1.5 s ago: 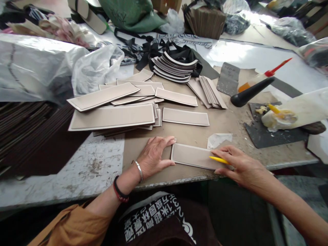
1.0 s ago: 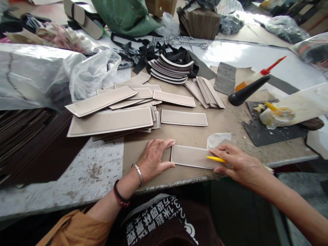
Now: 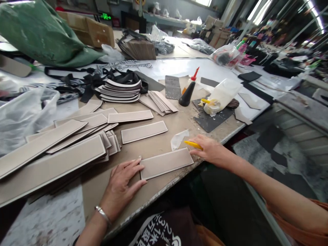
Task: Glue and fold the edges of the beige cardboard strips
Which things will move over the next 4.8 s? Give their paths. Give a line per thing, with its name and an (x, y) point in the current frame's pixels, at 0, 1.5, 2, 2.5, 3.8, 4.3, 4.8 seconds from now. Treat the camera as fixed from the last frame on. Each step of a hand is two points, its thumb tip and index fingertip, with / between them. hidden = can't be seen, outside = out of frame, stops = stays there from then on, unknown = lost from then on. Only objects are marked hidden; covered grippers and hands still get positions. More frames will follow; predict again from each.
yellow-handled glue brush: (197, 146) (203, 160) (202, 160) (202, 160) (206, 158) (202, 158) (199, 158)
left hand: (143, 179)/(143, 168) (144, 180)/(140, 165) (143, 179)/(143, 167) (143, 179)/(145, 166) (138, 164)/(141, 165) (139, 167)/(142, 170) (134, 167)/(137, 171)
right hand: (190, 152)/(187, 145) (185, 155)/(190, 157) (184, 156)/(191, 158) (185, 157)/(192, 159) (188, 152)/(194, 155) (183, 155)/(189, 155) (181, 153)/(188, 155)

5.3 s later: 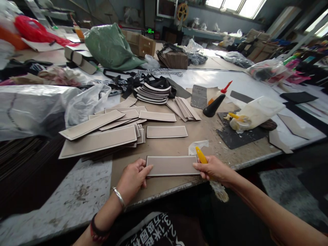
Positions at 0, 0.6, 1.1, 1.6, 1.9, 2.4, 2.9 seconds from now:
yellow-handled glue brush: (209, 172) (207, 174) (207, 173) (206, 172) (205, 170) (198, 158) (186, 162)
left hand: (154, 165)/(149, 172) (148, 173)/(148, 174) (184, 197)/(178, 173) (183, 195)/(180, 174) (188, 203)/(183, 171) (188, 199)/(182, 168) (165, 193)/(154, 163)
right hand: (191, 164)/(199, 169) (188, 166)/(198, 170) (187, 165)/(198, 171) (191, 166)/(196, 172) (190, 165)/(195, 171) (192, 159)/(196, 161) (188, 160)/(188, 163)

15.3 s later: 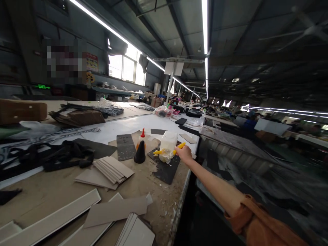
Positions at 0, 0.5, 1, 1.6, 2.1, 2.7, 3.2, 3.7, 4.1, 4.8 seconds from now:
yellow-handled glue brush: (178, 148) (180, 156) (175, 181) outside hidden hidden outside outside (176, 232) (133, 189)
plain beige cardboard strip: (117, 210) (117, 210) (117, 210) (117, 210) (117, 210) (117, 210) (117, 210) (117, 210) (117, 210) (117, 202)
right hand: (174, 145)/(176, 147) (174, 153)/(171, 162) unknown

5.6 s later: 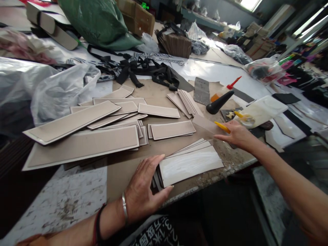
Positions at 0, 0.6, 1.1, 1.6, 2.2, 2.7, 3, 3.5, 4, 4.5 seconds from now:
yellow-handled glue brush: (225, 128) (217, 164) (207, 164) (205, 162) (206, 161) (203, 162) (203, 162) (234, 156) (225, 152) (219, 152)
stack of curved white-faced strips: (189, 165) (183, 166) (183, 167) (182, 166) (183, 166) (185, 166) (186, 168) (192, 163) stops
plain beige cardboard strip: (209, 126) (194, 165) (187, 167) (185, 166) (186, 166) (185, 166) (185, 166) (191, 164) (188, 163) (189, 162)
left hand: (167, 184)/(165, 157) (169, 185)/(166, 158) (168, 185)/(166, 157) (169, 183)/(166, 157) (169, 183)/(166, 157) (171, 185)/(166, 156) (173, 194)/(175, 170) (171, 184)/(178, 175) stops
right hand: (215, 134)/(216, 127) (211, 170)/(204, 155) (203, 168)/(195, 155) (201, 166)/(193, 155) (202, 164)/(196, 155) (200, 165)/(194, 156) (200, 165)/(195, 157) (219, 158)/(214, 147) (213, 154)/(216, 155) (212, 154)/(215, 155)

